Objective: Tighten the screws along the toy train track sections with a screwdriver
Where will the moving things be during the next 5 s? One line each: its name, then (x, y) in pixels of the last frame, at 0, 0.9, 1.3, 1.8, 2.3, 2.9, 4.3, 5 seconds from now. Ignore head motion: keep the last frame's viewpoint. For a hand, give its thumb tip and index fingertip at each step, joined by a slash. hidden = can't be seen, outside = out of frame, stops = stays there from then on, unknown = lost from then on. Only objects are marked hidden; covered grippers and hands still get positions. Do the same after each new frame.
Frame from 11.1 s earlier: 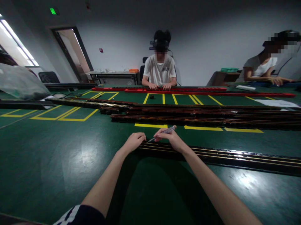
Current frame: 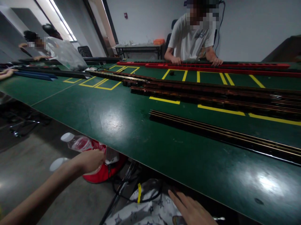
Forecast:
clear-handled screwdriver: (181, 220) hidden hidden (225, 130) (186, 100) (173, 102) (172, 104) (180, 106)
black toy train track section with gold rails: (222, 135) (222, 135) (222, 135) (222, 135) (222, 135) (238, 138) (236, 136) (239, 137)
left hand: (101, 158)/(100, 168) (135, 161)/(135, 171) (170, 109)/(168, 117) (163, 100)/(162, 107) (158, 102)/(160, 108) (155, 119)/(161, 112) (158, 119)/(159, 113) (159, 118)/(161, 112)

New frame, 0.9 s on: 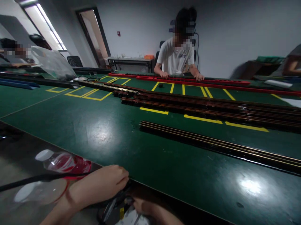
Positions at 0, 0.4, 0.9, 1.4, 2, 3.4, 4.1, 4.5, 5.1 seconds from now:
clear-handled screwdriver: hidden hidden (202, 140) (172, 112) (160, 113) (160, 115) (167, 117) (169, 117) (172, 116)
left hand: (123, 177)/(123, 188) (157, 121)/(156, 128) (151, 111)/(152, 117) (147, 114)/(149, 119) (144, 130)/(150, 122) (147, 130)/(149, 124) (148, 128)/(150, 122) (150, 130)/(151, 122) (154, 128)/(153, 122)

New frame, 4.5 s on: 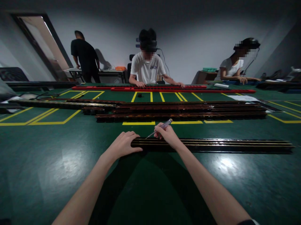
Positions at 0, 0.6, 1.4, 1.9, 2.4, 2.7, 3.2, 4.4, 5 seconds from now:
clear-handled screwdriver: (160, 129) (163, 128) (166, 127) (166, 127) (165, 127) (165, 128) (167, 127) (166, 127) (169, 127)
black toy train track section with gold rails: (210, 146) (209, 146) (205, 145) (204, 145) (202, 145) (198, 145) (196, 144) (192, 144) (190, 143)
left hand: (141, 148)/(139, 139) (145, 145)/(142, 138) (146, 145)/(144, 137) (152, 145)/(148, 136) (152, 144)/(144, 137) (150, 143)/(142, 136) stops
right hand: (154, 127)/(155, 131) (156, 127)/(158, 130) (160, 126)/(162, 130) (160, 125)/(162, 129) (158, 126)/(160, 130) (158, 126)/(160, 130) (161, 125)/(162, 130) (160, 125)/(161, 129) (164, 125)/(165, 129)

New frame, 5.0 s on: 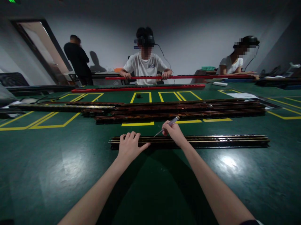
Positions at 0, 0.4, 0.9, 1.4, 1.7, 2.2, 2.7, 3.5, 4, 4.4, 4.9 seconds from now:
black toy train track section with gold rails: (189, 142) (190, 142) (184, 142) (181, 142) (181, 142) (180, 142) (180, 142) (174, 141) (172, 141) stops
left hand: (148, 142)/(140, 135) (148, 142)/(144, 136) (141, 141)/(144, 135) (142, 143)/(145, 136) (148, 143)/(145, 135) (148, 143)/(145, 135) (149, 143)/(144, 136) (145, 142)/(141, 136) (143, 141)/(143, 133) (146, 143)/(145, 134) (147, 143)/(145, 135)
right hand: (162, 125)/(163, 129) (163, 124)/(165, 129) (156, 127)/(157, 130) (158, 125)/(159, 130) (160, 125)/(160, 129) (162, 125)/(163, 129) (165, 125)/(166, 128) (159, 125)/(160, 129) (161, 124)/(162, 128) (163, 124)/(164, 129) (166, 123)/(167, 127)

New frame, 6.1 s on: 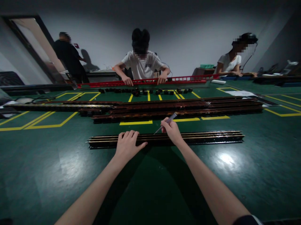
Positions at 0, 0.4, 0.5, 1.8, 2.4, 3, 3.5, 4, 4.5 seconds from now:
black toy train track section with gold rails: (166, 139) (163, 139) (162, 140) (159, 139) (154, 140) (152, 140) (153, 139) (150, 140) (150, 140)
left hand: (146, 141)/(139, 135) (146, 141)/(144, 134) (145, 141)/(143, 134) (142, 139)/(139, 134) (136, 139)/(140, 134) (144, 140)/(143, 134) (143, 140)/(143, 134) stops

